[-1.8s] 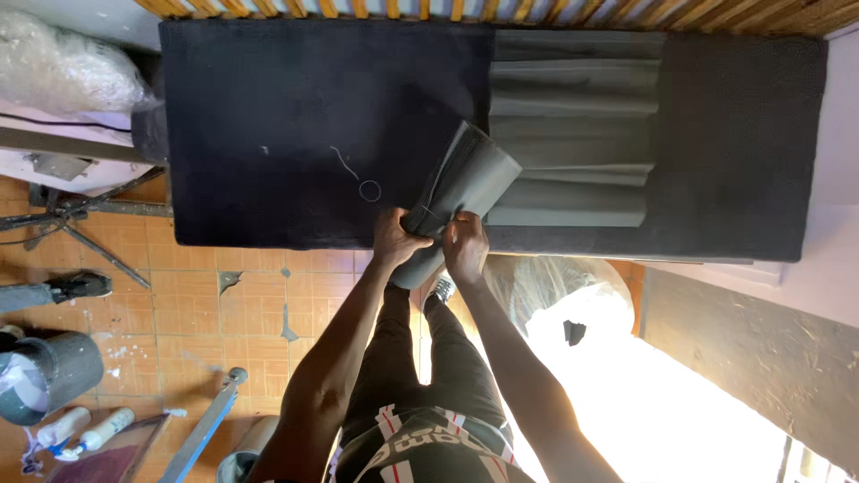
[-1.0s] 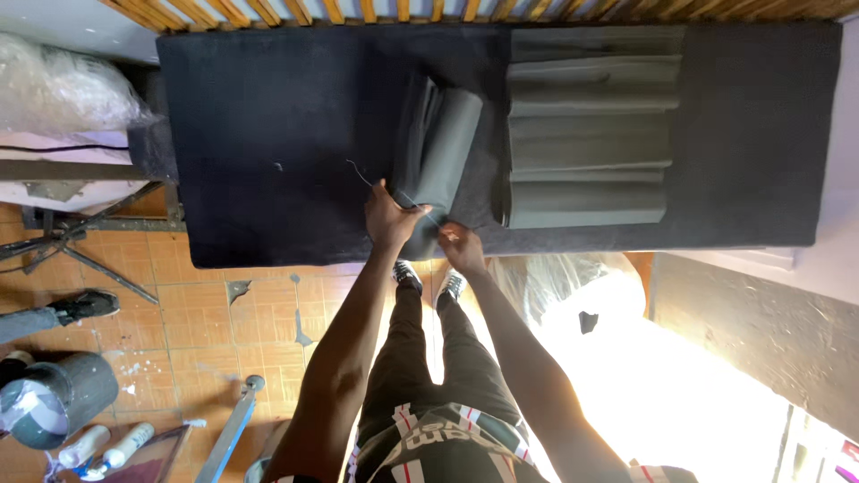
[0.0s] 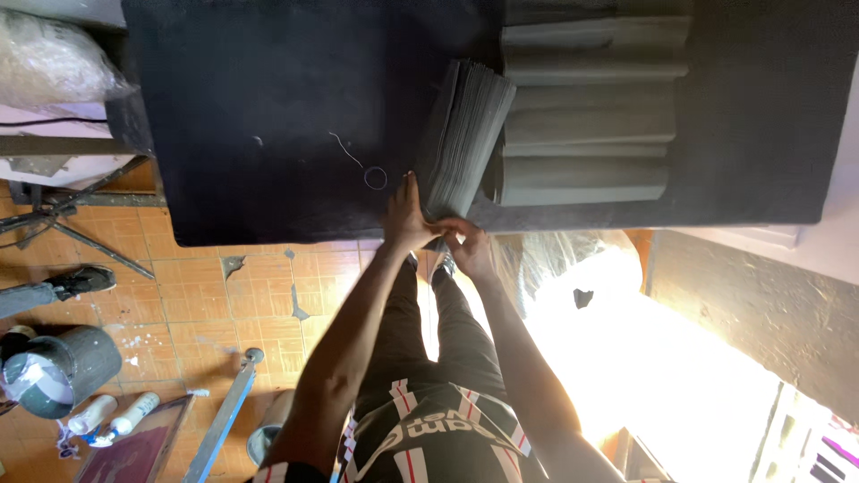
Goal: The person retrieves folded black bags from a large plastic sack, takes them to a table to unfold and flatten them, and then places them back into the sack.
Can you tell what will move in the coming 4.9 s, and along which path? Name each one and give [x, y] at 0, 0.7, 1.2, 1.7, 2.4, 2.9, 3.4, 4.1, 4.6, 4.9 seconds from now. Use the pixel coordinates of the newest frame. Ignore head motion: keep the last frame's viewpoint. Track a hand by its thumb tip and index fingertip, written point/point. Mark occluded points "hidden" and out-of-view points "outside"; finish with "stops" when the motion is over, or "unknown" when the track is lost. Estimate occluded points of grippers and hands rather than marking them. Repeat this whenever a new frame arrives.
first bundle of black bags: [460, 148] [466, 146] [455, 142] [463, 150] [459, 155] [455, 143] [433, 139] [432, 141] [437, 143] [444, 155]
left hand: [453, 228]/[413, 174] [436, 211]/[418, 192] [403, 207]/[421, 196] [442, 231]/[418, 197] [450, 210]/[430, 190] [429, 199]/[425, 187] [412, 187]/[404, 183] [404, 194]/[391, 176] [361, 185]/[346, 168] [361, 175]/[338, 170]
right hand: [440, 233]/[433, 222] [435, 243]/[443, 248] [437, 260]/[443, 259] [439, 265]/[438, 268] [483, 257]/[478, 253] [447, 217]/[464, 208] [394, 202]/[405, 183] [401, 195]/[429, 184] [515, 203]/[510, 203] [523, 212]/[513, 214]

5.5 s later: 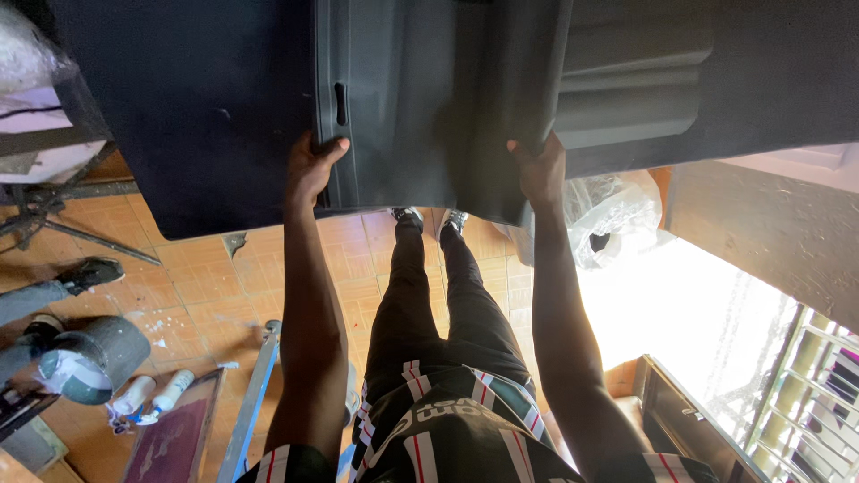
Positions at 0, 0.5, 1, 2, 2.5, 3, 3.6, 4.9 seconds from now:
first bundle of black bags: [436, 101] [563, 77] [582, 49] [577, 49] [588, 30] [578, 34] [578, 34] hidden
left hand: [353, 135]/[332, 129] [439, 120]/[424, 104] [502, 89]/[475, 72] [496, 100]/[474, 81] outside [561, 10]/outside [549, 200]/[558, 181] [540, 275]/[552, 255]
right hand: [508, 138]/[522, 134] [675, 122]/[692, 115] [702, 40]/[710, 33] [701, 23]/[750, 9] outside outside [640, 205]/[655, 196] [543, 273]/[549, 259]

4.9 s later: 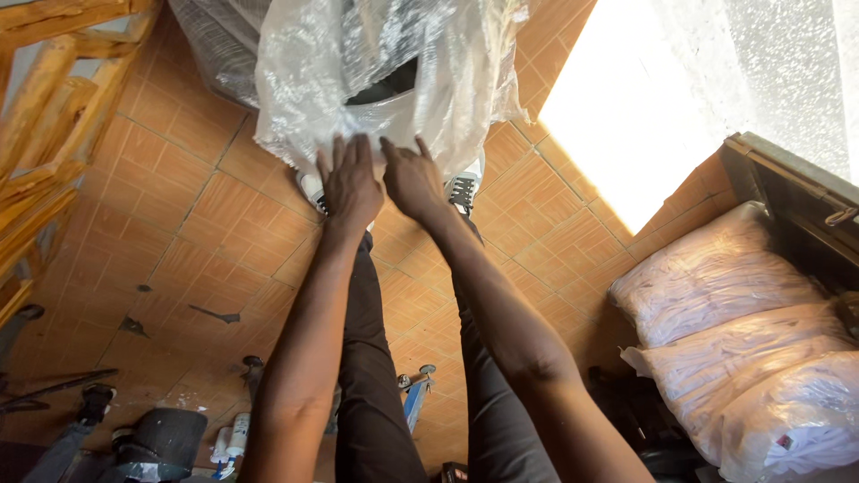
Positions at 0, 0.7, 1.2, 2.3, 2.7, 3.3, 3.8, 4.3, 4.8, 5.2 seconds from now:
large translucent plastic sack: [387, 74] [356, 75] [369, 47] [415, 27] [419, 27] [393, 59] [423, 63] [420, 61] [428, 68] [424, 62]
second bundle of black bags: hidden hidden hidden [392, 148] [392, 148] [392, 148] [394, 124] [392, 126] [396, 136] [389, 162]
left hand: [376, 184]/[365, 137] [321, 119]/[249, 112] [287, 95]/[275, 86] [390, 86]/[365, 93] [375, 99]/[372, 98] [363, 99]/[308, 93] [381, 128]/[359, 121] [371, 122]/[331, 104] [376, 129]/[345, 105] [380, 116]/[341, 97]
right hand: [387, 173]/[381, 141] [327, 171]/[335, 109] [323, 136]/[321, 114] [386, 138]/[402, 113] [383, 118]/[396, 100] [394, 165]/[384, 127] [397, 101]/[407, 96] [386, 106]/[398, 99] [407, 32]/[433, 58] [388, 109]/[398, 91]

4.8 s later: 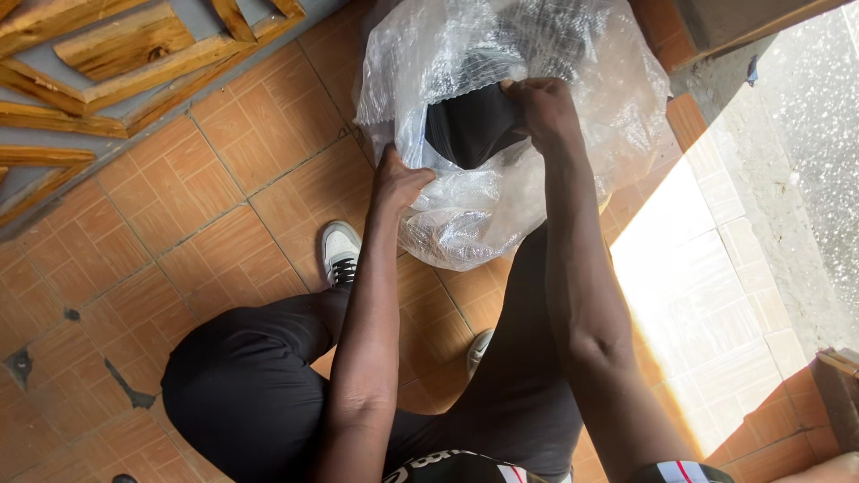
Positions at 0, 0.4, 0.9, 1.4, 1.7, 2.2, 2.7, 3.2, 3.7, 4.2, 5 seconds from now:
large translucent plastic sack: [510, 123] [505, 124] [505, 128] [468, 125] [468, 125] [482, 122] [541, 152] stops
second bundle of black bags: [472, 123] [460, 133] [497, 104] [438, 123] [425, 124] [470, 96] [471, 129] [470, 104] [596, 85] [636, 43] [703, 270]
thin blue rubber band: hidden hidden hidden hidden hidden hidden hidden hidden [556, 26] [608, 30] hidden
left hand: [431, 174]/[405, 148] [439, 164]/[402, 148] [430, 158]/[411, 126] [408, 97]/[395, 92] [423, 118]/[399, 97] [447, 157]/[438, 132] [387, 109]/[393, 98] [421, 99]/[430, 84] [574, 175]/[572, 130] [587, 169]/[566, 97] [497, 247]/[534, 113]
right hand: [502, 77]/[522, 105] [454, 147]/[470, 138] [553, 70]/[542, 75] [412, 170]/[443, 112] [428, 144]/[446, 126] [507, 101]/[517, 66] [511, 132]/[523, 124] [551, 102]/[544, 106] [641, 174]/[688, 112] [630, 167]/[647, 115] [616, 248]/[665, 125]

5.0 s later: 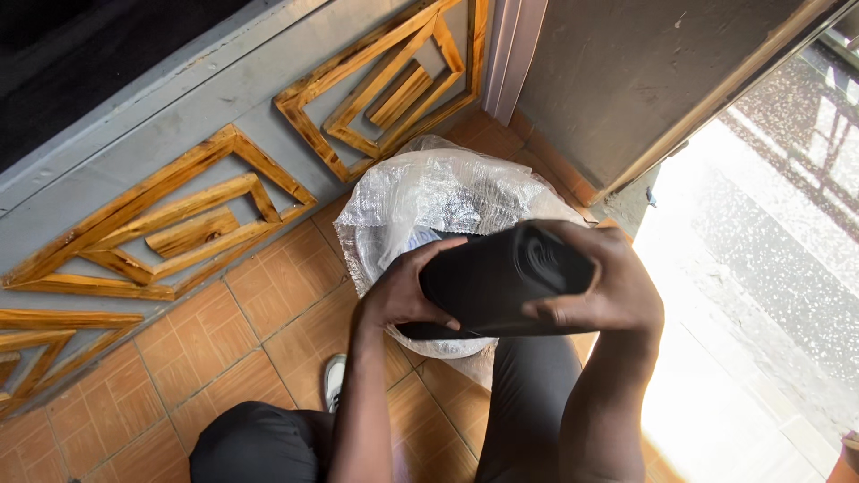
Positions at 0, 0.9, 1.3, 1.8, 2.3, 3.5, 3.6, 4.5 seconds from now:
second bundle of black bags: [494, 282] [441, 238] [429, 232] [447, 232] [446, 251] [448, 246] [441, 246] [414, 225]
thin blue rubber band: hidden [442, 232] [428, 220] [447, 229] [448, 247] [438, 257] [430, 257] [415, 257]
left hand: [457, 336]/[467, 240] [431, 245]/[413, 215] [424, 244]/[415, 223] [438, 253]/[422, 231] [443, 268]/[428, 245] [460, 304]/[423, 265] [445, 302]/[413, 268] [416, 257]/[382, 236]
right hand: [516, 310]/[521, 233] [448, 248]/[454, 255] [464, 227]/[461, 236] [473, 233]/[469, 229] [467, 252]/[465, 249] [444, 274]/[441, 261] [435, 280]/[435, 267] [426, 282]/[439, 293]

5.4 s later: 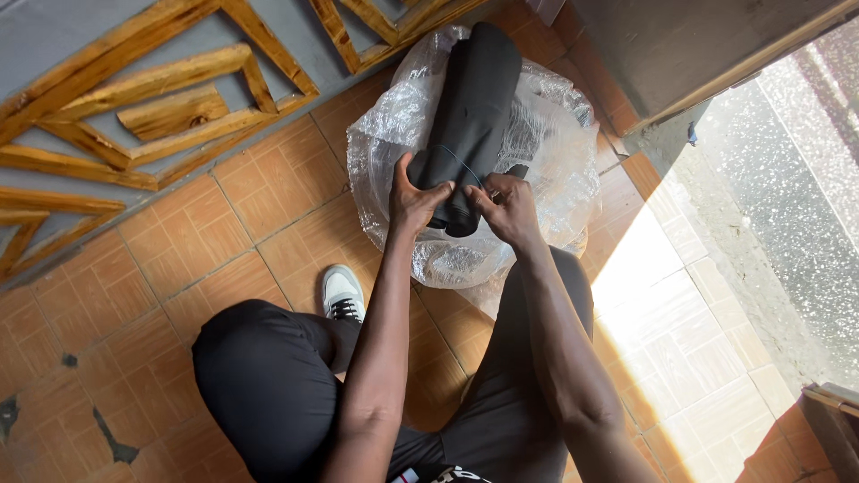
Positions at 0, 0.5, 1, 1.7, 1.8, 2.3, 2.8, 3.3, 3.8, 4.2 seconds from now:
second bundle of black bags: [467, 129] [466, 133] [458, 128] [453, 131] [457, 130] [487, 126] [490, 120] [485, 124] [480, 132] [474, 121]
thin blue rubber band: [459, 160] [438, 175] [451, 164] [431, 173] [433, 166] [459, 155] [438, 185] [423, 205] hidden hidden
left hand: [452, 181]/[408, 152] [412, 173]/[421, 175] [451, 188]/[424, 164] [426, 187]/[405, 181] [401, 183]/[401, 181] [448, 198]/[444, 156] [437, 206]/[422, 157] [445, 203]/[432, 169] [435, 193]/[414, 182] [447, 156]/[434, 149]
right hand: [464, 190]/[481, 206] [435, 215]/[453, 218] [447, 202]/[466, 212] [444, 205]/[463, 209] [440, 205]/[452, 190] [465, 170]/[468, 177] [433, 202]/[441, 216] [423, 237]/[441, 246] [423, 248]/[433, 252] [464, 189]/[462, 204]

